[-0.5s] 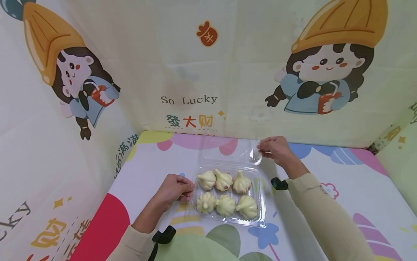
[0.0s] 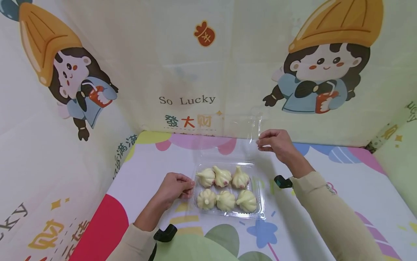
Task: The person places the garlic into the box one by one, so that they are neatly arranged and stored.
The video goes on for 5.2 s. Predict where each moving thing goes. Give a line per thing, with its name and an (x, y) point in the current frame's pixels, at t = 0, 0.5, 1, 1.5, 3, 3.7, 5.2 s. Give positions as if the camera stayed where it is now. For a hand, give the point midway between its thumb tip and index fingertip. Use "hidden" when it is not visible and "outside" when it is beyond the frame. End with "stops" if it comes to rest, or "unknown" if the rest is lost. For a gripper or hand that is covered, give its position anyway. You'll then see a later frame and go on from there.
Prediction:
left hand: (193, 186) (193, 180) (193, 176) (192, 178) (188, 184) (189, 192) (188, 200)
right hand: (259, 141) (259, 145) (259, 157) (259, 167) (258, 176) (258, 176) (257, 171)

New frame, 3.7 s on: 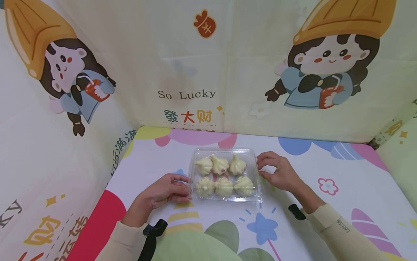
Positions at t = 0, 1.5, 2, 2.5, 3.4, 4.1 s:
right hand: (259, 173) (259, 168) (259, 171) (260, 171) (261, 179) (260, 188)

